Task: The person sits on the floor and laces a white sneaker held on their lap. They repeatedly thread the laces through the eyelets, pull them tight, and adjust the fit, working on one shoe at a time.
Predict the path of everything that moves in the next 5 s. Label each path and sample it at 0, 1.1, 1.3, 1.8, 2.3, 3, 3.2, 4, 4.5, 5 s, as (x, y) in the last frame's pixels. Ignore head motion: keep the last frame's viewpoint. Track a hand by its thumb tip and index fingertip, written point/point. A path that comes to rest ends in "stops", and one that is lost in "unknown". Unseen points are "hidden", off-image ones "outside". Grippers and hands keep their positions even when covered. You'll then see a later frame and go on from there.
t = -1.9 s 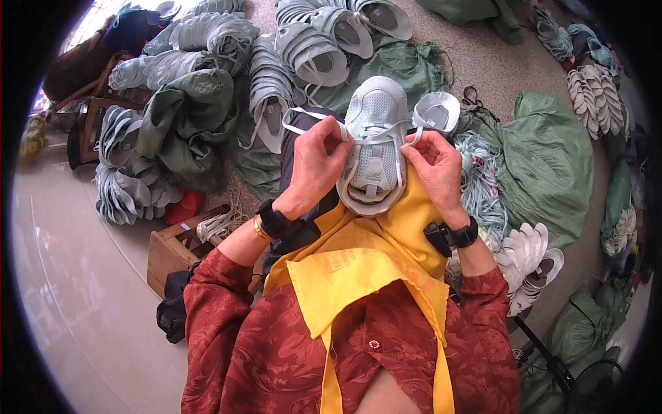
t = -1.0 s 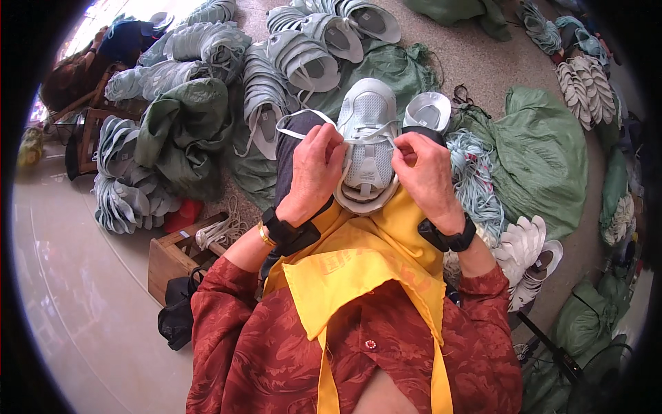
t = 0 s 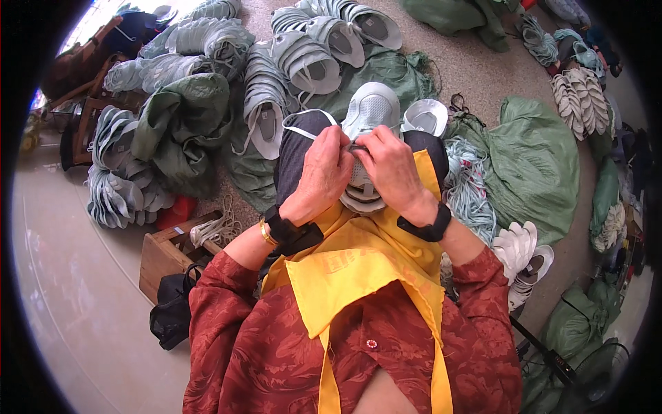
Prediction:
white mesh sneaker: (368, 145) (383, 148) (381, 149) (367, 148) stops
pale flat shoelace: (358, 136) (406, 132) (396, 144) (368, 150) (371, 145) (361, 145) (359, 144) (372, 149) stops
left hand: (344, 150)/(342, 142) (390, 162)/(389, 154) (362, 148)/(358, 154) (238, 150)/(233, 155) (350, 150)/(346, 143) (352, 154)/(345, 145) (352, 147)/(347, 140) (349, 148)/(343, 143) (350, 159)/(337, 162) (345, 161)/(336, 163)
right hand: (359, 150)/(362, 146) (464, 118)/(448, 124) (503, 125)/(491, 135) (516, 198)/(512, 193) (389, 148)/(396, 141) (371, 145)/(373, 140) (370, 144)/(374, 140) (406, 169)/(412, 172) (422, 179)/(427, 187) (433, 135)/(435, 136)

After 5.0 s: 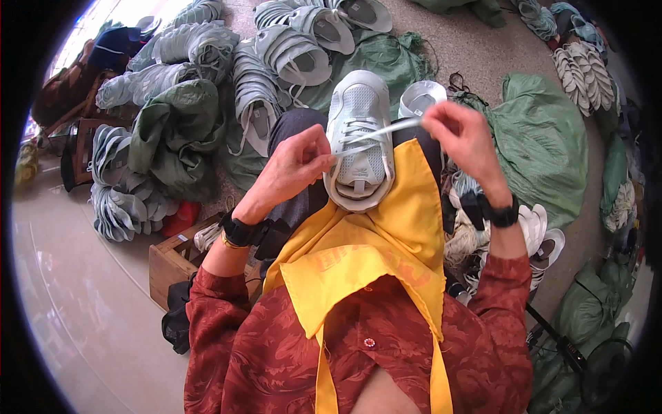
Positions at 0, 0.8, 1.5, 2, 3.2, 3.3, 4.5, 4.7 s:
pale flat shoelace: (363, 139) (361, 151) (380, 145) (368, 136) (366, 133) (366, 133) (361, 134) (359, 140)
left hand: (334, 157)/(325, 160) (325, 156)/(315, 166) (363, 172)/(354, 173) (356, 156)/(349, 153) (352, 155)/(348, 145) (352, 155)/(348, 144) (349, 143)/(342, 140) (299, 134)/(294, 135)
right hand: (426, 122)/(430, 123) (384, 150)/(393, 156) (418, 156)/(420, 152) (379, 157)/(383, 151) (378, 148)/(382, 146) (376, 149)/(379, 147) (373, 143)/(376, 138) (386, 143)/(387, 139)

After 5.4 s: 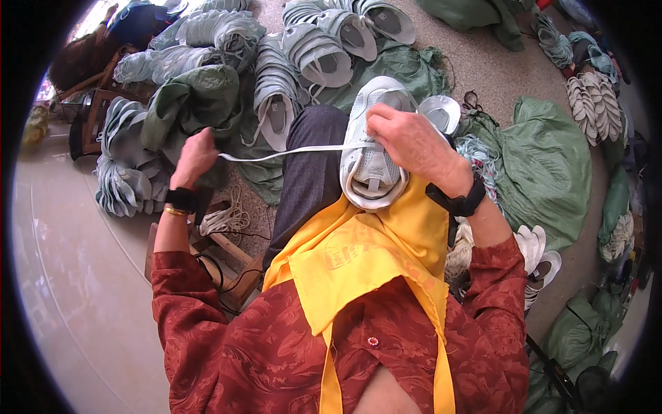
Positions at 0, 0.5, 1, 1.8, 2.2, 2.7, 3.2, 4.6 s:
pale flat shoelace: (353, 146) (379, 139) (397, 150) (379, 144) (371, 141) (378, 138) stops
left hand: (213, 149)/(209, 143) (348, 155)/(337, 151) (396, 160)/(394, 145) (296, 101)/(284, 109) (299, 126)/(295, 120) (364, 159)/(361, 156) (364, 150)/(359, 147) (369, 147)/(369, 142)
right hand: (378, 132)/(375, 128) (409, 146)/(408, 141) (426, 162)/(420, 151) (453, 182)/(454, 174) (389, 175)/(393, 169) (389, 176)/(391, 166) (384, 185)/(381, 180) (394, 152)/(393, 145)

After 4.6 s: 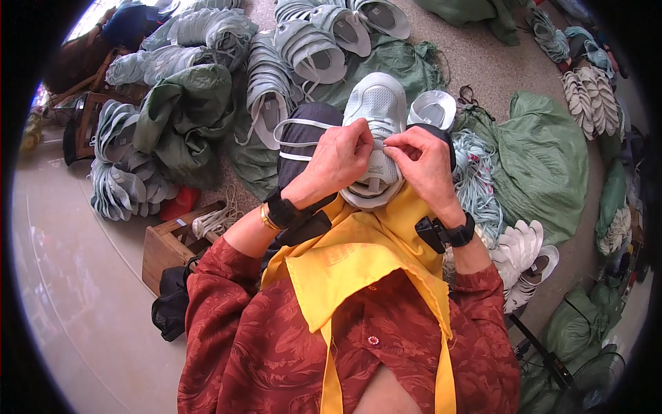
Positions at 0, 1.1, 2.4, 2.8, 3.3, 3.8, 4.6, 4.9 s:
left hand: (364, 145)/(365, 140) (342, 150)/(342, 142) (212, 148)/(207, 146) (177, 154)/(172, 154) (197, 61)/(194, 61) (326, 161)/(318, 164) (341, 144)/(335, 146) (344, 142)/(339, 142)
right hand: (390, 149)/(389, 142) (555, 184)/(553, 178) (515, 186)/(514, 179) (520, 194)/(518, 189) (506, 142)/(502, 145) (425, 153)/(422, 146) (408, 154)/(408, 147) (407, 153)/(409, 148)

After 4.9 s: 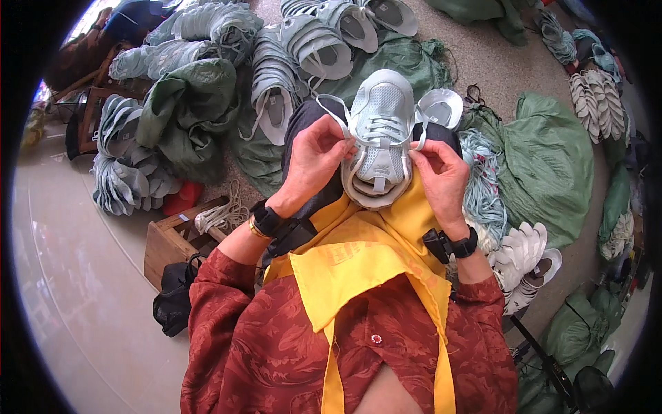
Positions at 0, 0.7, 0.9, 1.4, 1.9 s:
left hand: (350, 140)/(345, 140) (353, 146)/(342, 144) (353, 144)/(342, 141) (358, 147)/(352, 143) (356, 156)/(353, 144)

